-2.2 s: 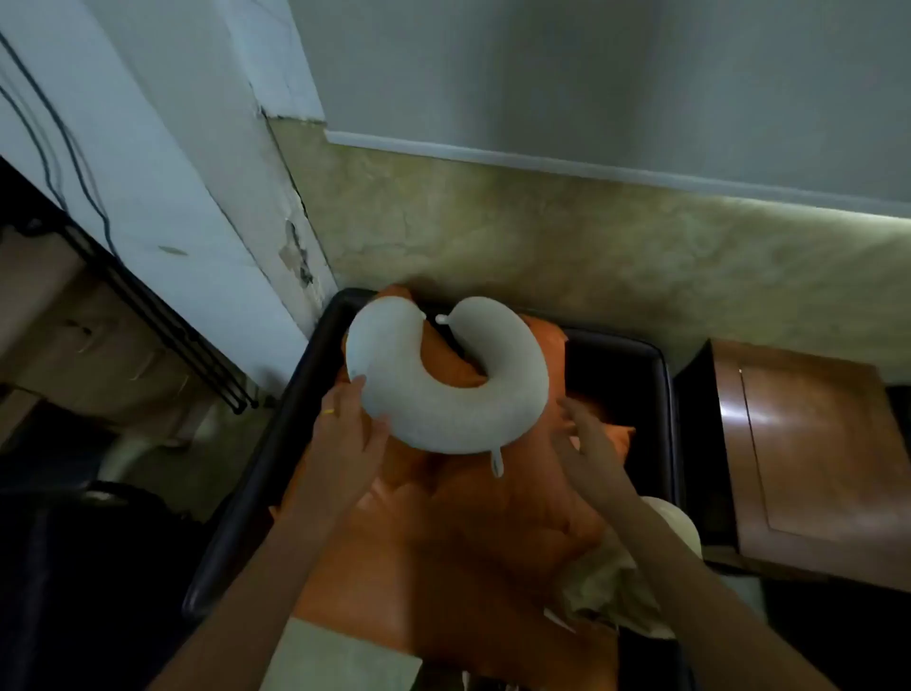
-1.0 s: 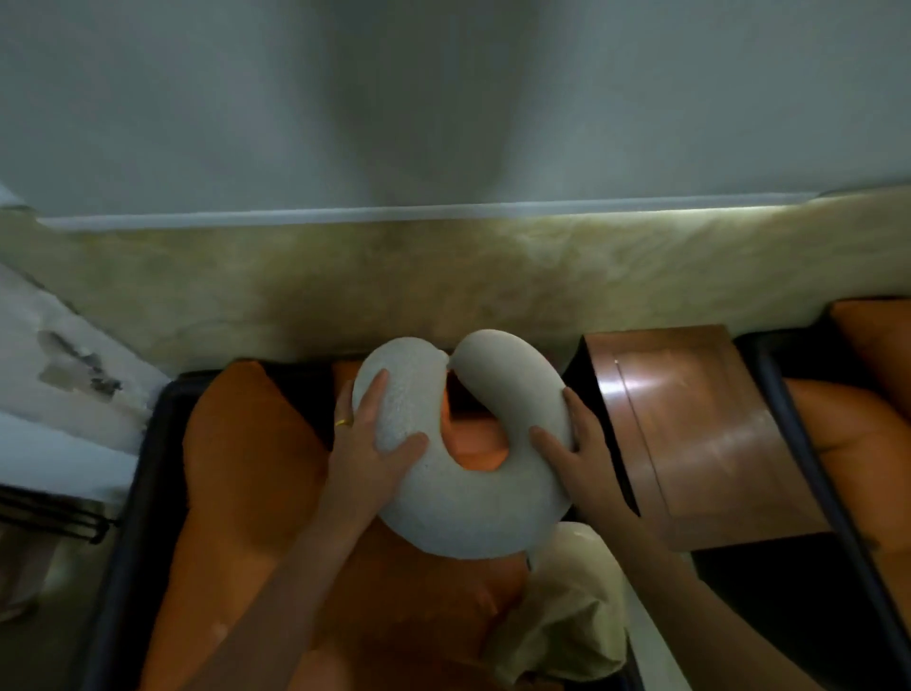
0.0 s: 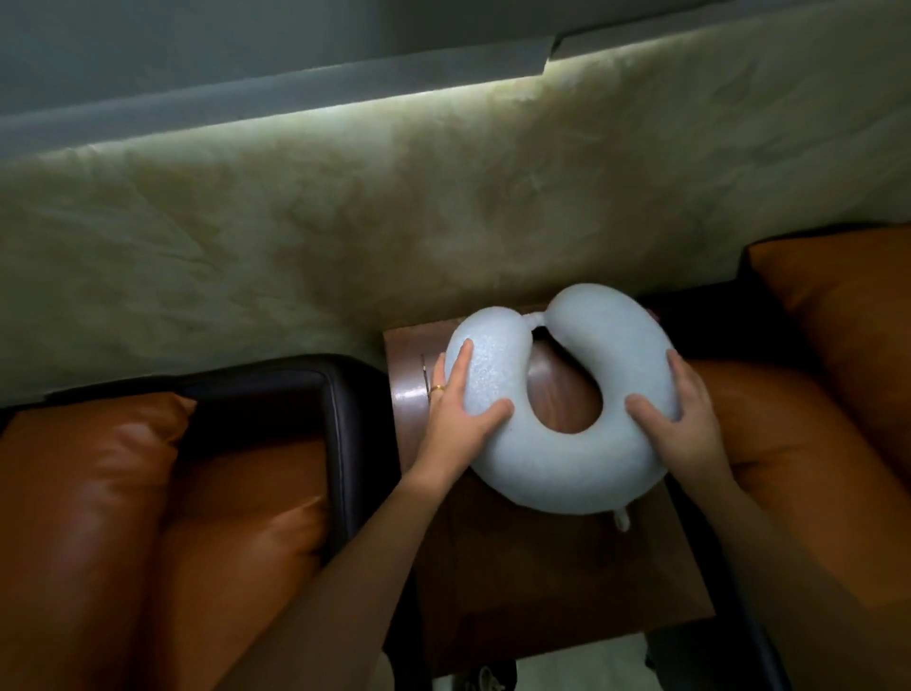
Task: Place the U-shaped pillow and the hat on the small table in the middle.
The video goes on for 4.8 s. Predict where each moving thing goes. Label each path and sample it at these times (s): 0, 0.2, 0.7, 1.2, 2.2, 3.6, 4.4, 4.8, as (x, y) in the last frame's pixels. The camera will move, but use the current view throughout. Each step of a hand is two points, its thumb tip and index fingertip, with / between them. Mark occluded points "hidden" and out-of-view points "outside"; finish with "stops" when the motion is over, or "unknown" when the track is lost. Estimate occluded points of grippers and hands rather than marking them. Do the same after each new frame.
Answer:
khaki cap: outside outside outside outside outside (606, 576) (601, 539) (604, 555)
left hand: (509, 401)/(471, 336) (505, 401)/(464, 339) (393, 513)/(367, 450) outside/(201, 686) outside (543, 620)/(542, 575) (536, 537)/(538, 507) (526, 579)/(516, 533)
right hand: (630, 398)/(673, 351) (624, 400)/(665, 356) (553, 467)/(577, 420) outside outside (700, 608)/(692, 583) (685, 564)/(681, 540) (675, 608)/(697, 563)

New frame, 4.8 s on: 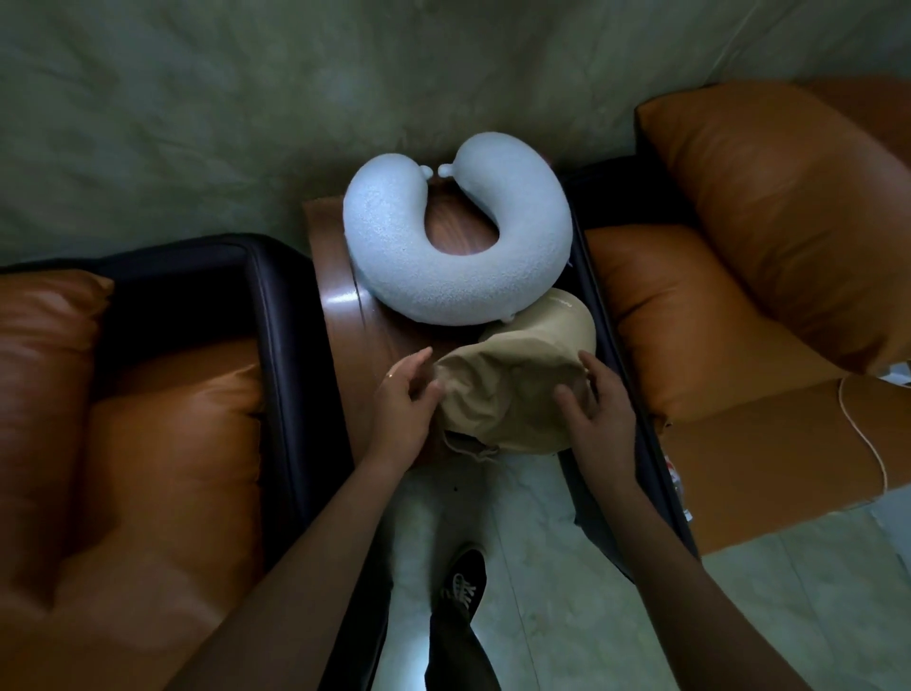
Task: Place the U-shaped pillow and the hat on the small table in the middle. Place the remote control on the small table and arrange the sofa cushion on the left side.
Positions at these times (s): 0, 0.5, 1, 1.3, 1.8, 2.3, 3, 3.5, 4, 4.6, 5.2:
white remote control: hidden (335, 572) (335, 572) (325, 558) (326, 542) (332, 682) (389, 576) (385, 427) (385, 367) (393, 364) (402, 349)
left hand: (437, 386)/(429, 353) (157, 646)/(152, 607) outside outside outside outside outside/(253, 663) (311, 444)/(307, 398) (337, 360)/(329, 322) (331, 366)/(327, 326) (39, 515)/(22, 467)
right hand: (559, 388)/(578, 353) (378, 551)/(399, 507) outside/(256, 682) (268, 675)/(273, 624) (281, 646)/(296, 596) outside outside/(386, 642) (357, 487)/(383, 437) (369, 397)/(395, 365) (378, 400)/(411, 365) (219, 481)/(239, 422)

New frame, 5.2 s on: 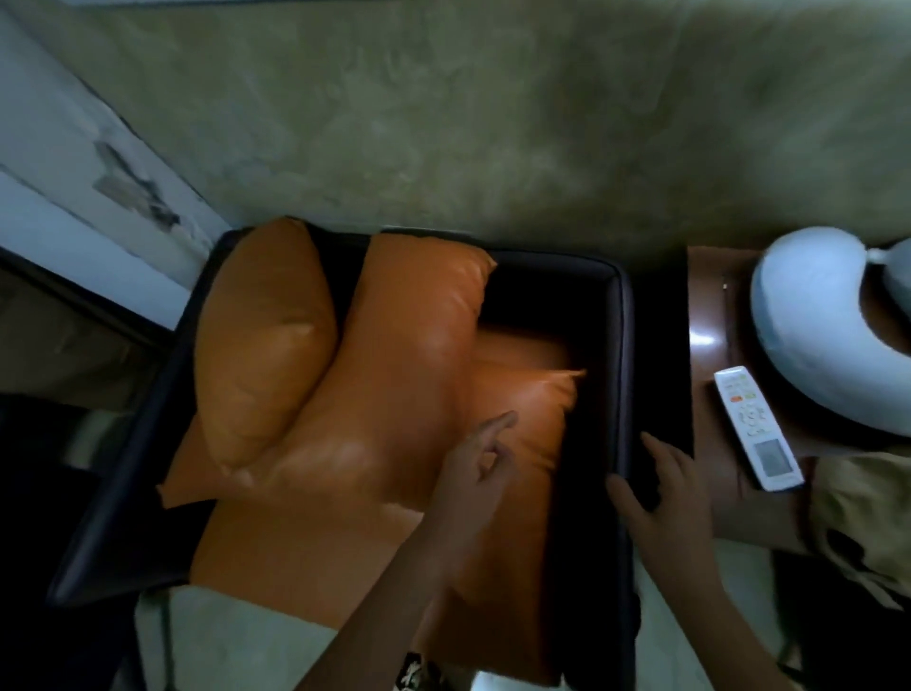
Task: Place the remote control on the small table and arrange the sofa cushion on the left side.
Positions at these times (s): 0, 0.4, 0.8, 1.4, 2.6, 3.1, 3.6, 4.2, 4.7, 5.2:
small orange leather cushion: (399, 370) (399, 370) (399, 370) (412, 369) (580, 496) (629, 492) stops
small orange leather cushion: (263, 339) (263, 339) (263, 339) (263, 339) (263, 339) (263, 339) (263, 339) (298, 353) (295, 355) hidden
left hand: (508, 454)/(521, 415) (342, 450)/(347, 409) (314, 443)/(318, 409) (326, 445)/(310, 387) (525, 688)/(483, 556) (270, 461)/(251, 400) (198, 315)/(205, 281) (225, 240)/(239, 235) (222, 234)/(236, 228) unknown
right hand: (614, 486)/(644, 442) (461, 462)/(489, 429) (444, 439)/(466, 407) (395, 418)/(453, 392) (601, 664)/(655, 601) (401, 488)/(423, 432) (212, 396)/(273, 355) (205, 360)/(302, 337) (193, 395)/(284, 374) unknown

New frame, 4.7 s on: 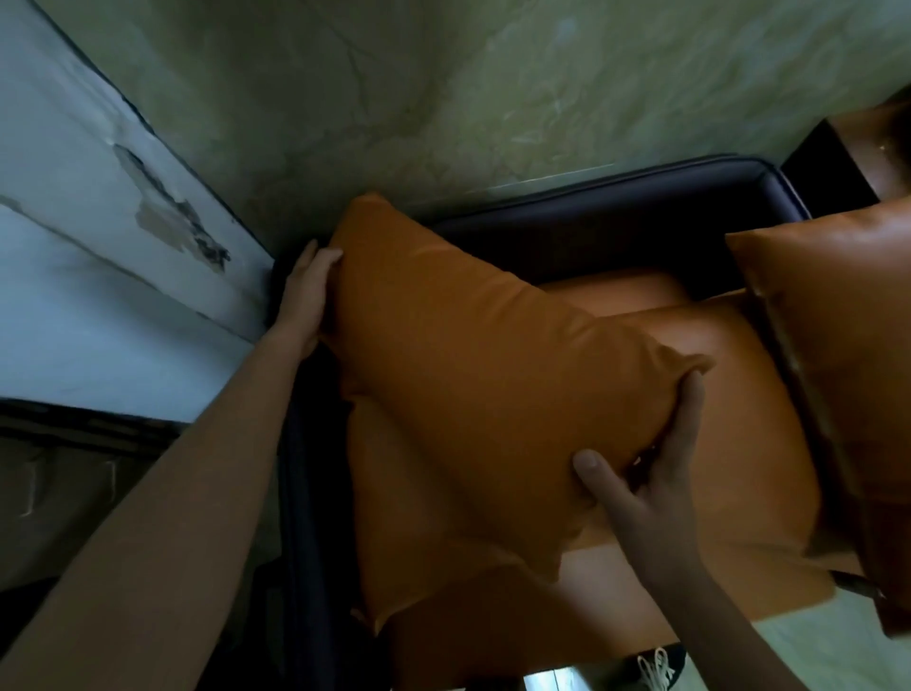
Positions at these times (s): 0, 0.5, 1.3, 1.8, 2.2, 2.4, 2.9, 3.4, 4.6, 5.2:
small orange leather cushion: (491, 370) hidden hidden (352, 540) (481, 369) stops
large orange zippered cushion: (697, 456) (697, 456) (697, 456) (697, 456) (697, 456) (590, 424) (586, 434) (588, 435) (600, 270) (606, 276)

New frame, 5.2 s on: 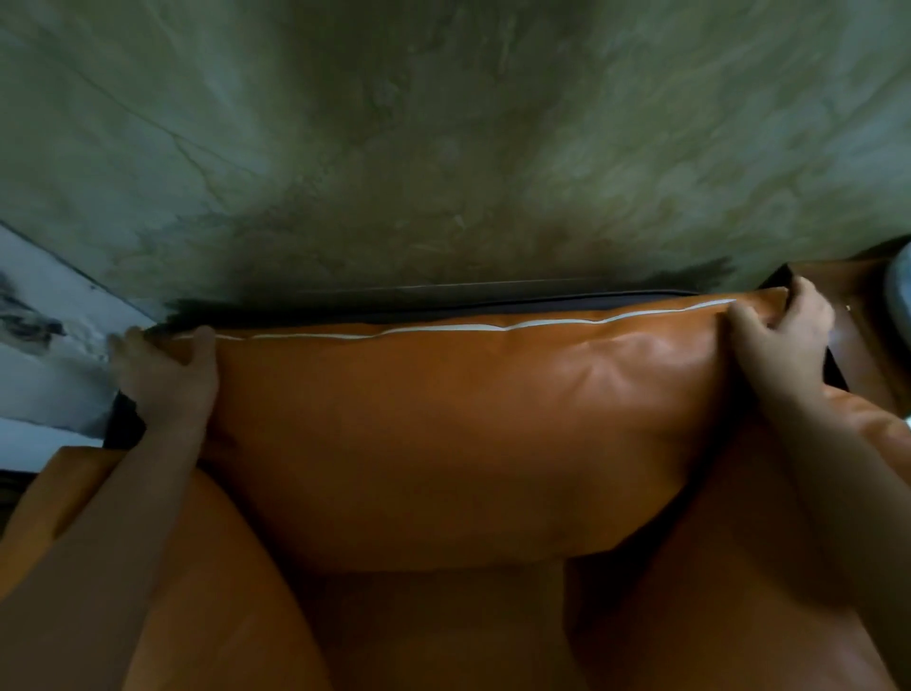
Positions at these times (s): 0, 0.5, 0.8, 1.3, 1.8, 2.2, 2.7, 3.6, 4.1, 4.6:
small orange leather cushion: (754, 570) (754, 570) (754, 570) (754, 570) (754, 570) (754, 570) (773, 583) outside (681, 666) (675, 650)
large orange zippered cushion: (470, 435) (452, 420) (452, 421) (451, 424) (452, 417) (494, 388) stops
left hand: (202, 326)/(146, 339) (118, 327)/(136, 363) unknown
right hand: (734, 310)/(776, 293) (784, 294)/(760, 317) unknown

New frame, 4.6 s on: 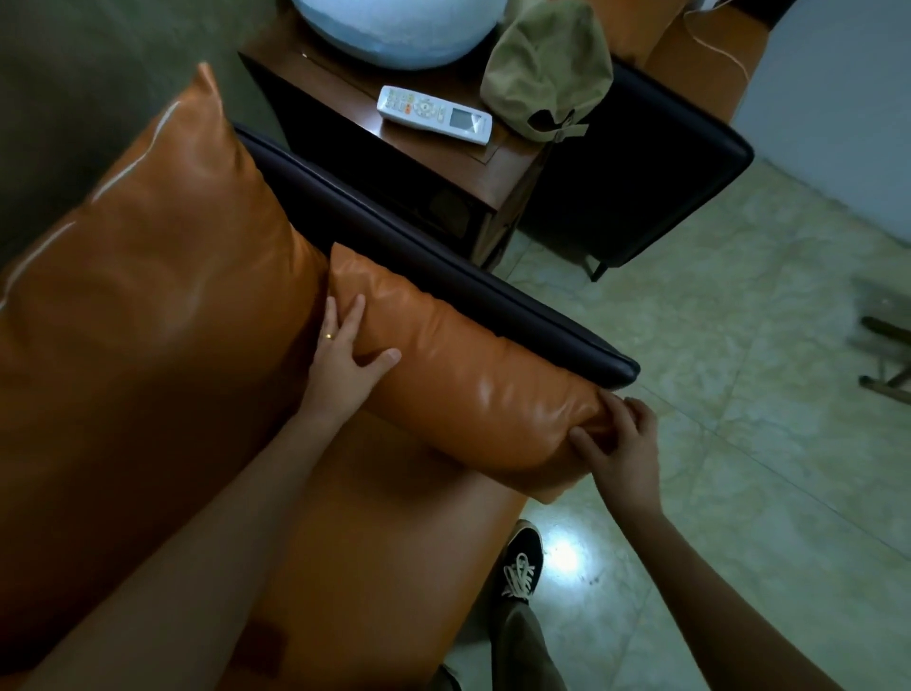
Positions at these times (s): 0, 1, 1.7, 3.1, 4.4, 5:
small orange leather cushion: (463, 378) (480, 354) (480, 354) (480, 354) hidden hidden
left hand: (398, 350)/(358, 294) (37, 652)/outside outside outside outside outside
right hand: (573, 434)/(601, 394) (210, 520)/(184, 481) outside outside outside outside

